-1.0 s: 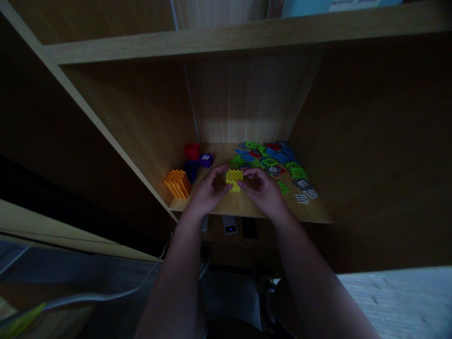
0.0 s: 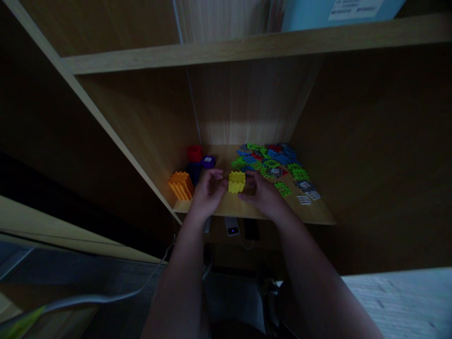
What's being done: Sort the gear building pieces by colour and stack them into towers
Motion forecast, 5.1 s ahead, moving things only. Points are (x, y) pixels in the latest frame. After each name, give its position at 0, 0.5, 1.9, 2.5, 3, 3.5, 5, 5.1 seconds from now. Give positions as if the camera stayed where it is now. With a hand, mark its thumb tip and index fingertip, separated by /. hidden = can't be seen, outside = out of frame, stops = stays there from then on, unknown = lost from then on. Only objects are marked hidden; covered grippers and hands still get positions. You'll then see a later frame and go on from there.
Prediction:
stack of yellow gear pieces: (237, 183) (230, 181) (205, 167) stops
green gear piece: (283, 189) (283, 189) (283, 189) (277, 182) (239, 189) (234, 189) (227, 190) (227, 189)
green gear piece: (238, 164) (238, 164) (238, 164) (238, 164) (238, 164) (238, 164) (236, 175) (236, 178)
left hand: (225, 181)/(222, 174) (302, 324)/(279, 291) (269, 316)/(265, 281) (241, 209)/(242, 213) (238, 198)/(241, 190) (236, 200)/(233, 195) (228, 197)/(225, 198) (227, 197)/(225, 197)
right hand: (239, 195)/(243, 175) (235, 192)/(236, 176) (209, 179)/(214, 166) (277, 189)/(278, 187) (245, 186)/(236, 183) (247, 185)/(245, 176) (240, 184)/(236, 180) (241, 186)/(238, 183)

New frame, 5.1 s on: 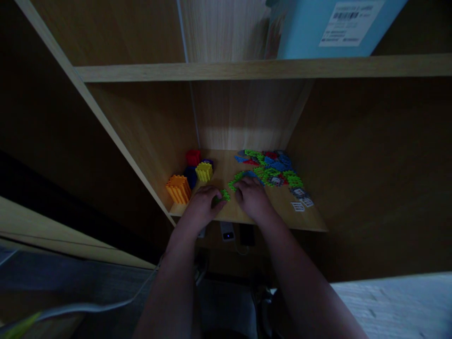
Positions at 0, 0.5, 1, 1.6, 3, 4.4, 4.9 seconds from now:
green gear piece: (234, 183) (236, 184) (236, 187) (235, 190) (226, 193) stops
left hand: (224, 201)/(222, 201) (225, 201)/(222, 200) (226, 201)/(222, 194) (220, 202)/(220, 190) (217, 199)/(220, 196) stops
right hand: (238, 191)/(235, 188) (237, 193)/(239, 189) (242, 193)/(239, 190) (242, 196)/(241, 192) (230, 201)/(231, 196) (231, 200)/(229, 194) (236, 190)/(239, 183)

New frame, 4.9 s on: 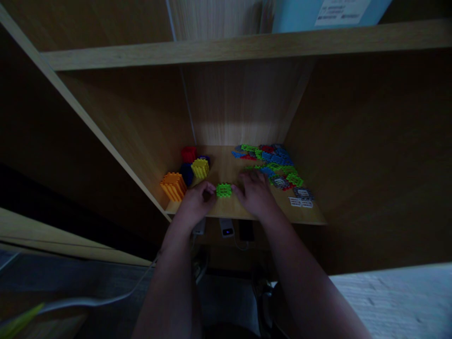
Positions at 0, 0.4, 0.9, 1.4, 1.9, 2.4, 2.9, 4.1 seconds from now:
green gear piece: (247, 170) (242, 172) (235, 180) (238, 178) (240, 178) (238, 176) (228, 185) (229, 186)
right hand: (233, 186)/(236, 179) (239, 185)/(240, 178) (241, 185)/(240, 185) (242, 184)/(241, 186) (244, 183)/(244, 182) (244, 183)/(243, 181) (235, 190)/(232, 187) (234, 193)/(231, 183)

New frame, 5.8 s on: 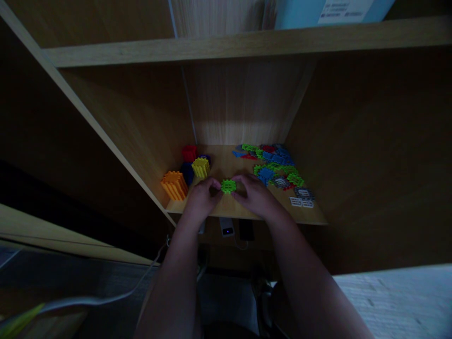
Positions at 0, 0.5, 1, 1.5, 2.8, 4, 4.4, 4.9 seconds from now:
green gear piece: (295, 179) (295, 179) hidden hidden (223, 178) (224, 180) (230, 180) (228, 184)
left hand: (219, 192)/(220, 189) (220, 192)/(221, 189) (220, 192)/(220, 189) (220, 192)/(220, 189) (223, 189)/(219, 172) (221, 187)/(217, 178) (221, 188)/(218, 178) (220, 192)/(221, 183)
right hand: (233, 193)/(231, 181) (232, 191)/(233, 181) (290, 182)/(287, 182) (286, 180)/(284, 181) (230, 188)/(229, 187) (230, 192)/(229, 190) (235, 188)/(235, 187) (233, 190)/(233, 189)

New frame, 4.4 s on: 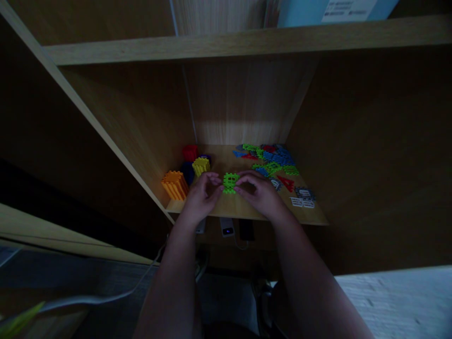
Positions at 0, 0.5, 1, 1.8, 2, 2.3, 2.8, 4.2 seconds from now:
green gear piece: (272, 169) (272, 169) (272, 169) (272, 169) (272, 169) (271, 173) (270, 176) (259, 172)
right hand: (235, 188)/(236, 186) (234, 190)/(234, 188) (233, 191)/(233, 188) (269, 177)/(264, 178) (267, 183)/(264, 183) (274, 183)/(273, 183) (266, 182)/(270, 175) (262, 170)/(265, 166)

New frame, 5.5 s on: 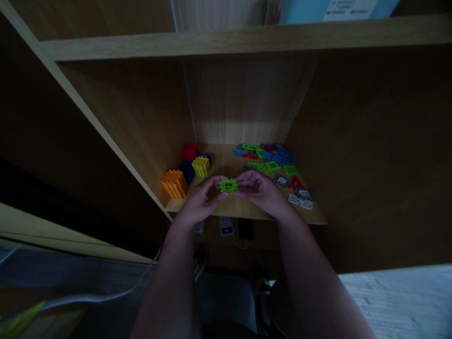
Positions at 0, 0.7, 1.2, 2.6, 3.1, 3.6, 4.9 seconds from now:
left hand: (227, 195)/(227, 180) (220, 192)/(220, 183) (220, 191)/(221, 185) (220, 191)/(221, 186) (221, 191)/(221, 186) (221, 191)/(221, 186) (215, 190)/(219, 186)
right hand: (234, 196)/(239, 181) (234, 189)/(239, 179) (234, 189)/(237, 179) (238, 188)/(236, 178) (238, 189)/(235, 179) (238, 190)/(234, 180) (253, 179)/(257, 173)

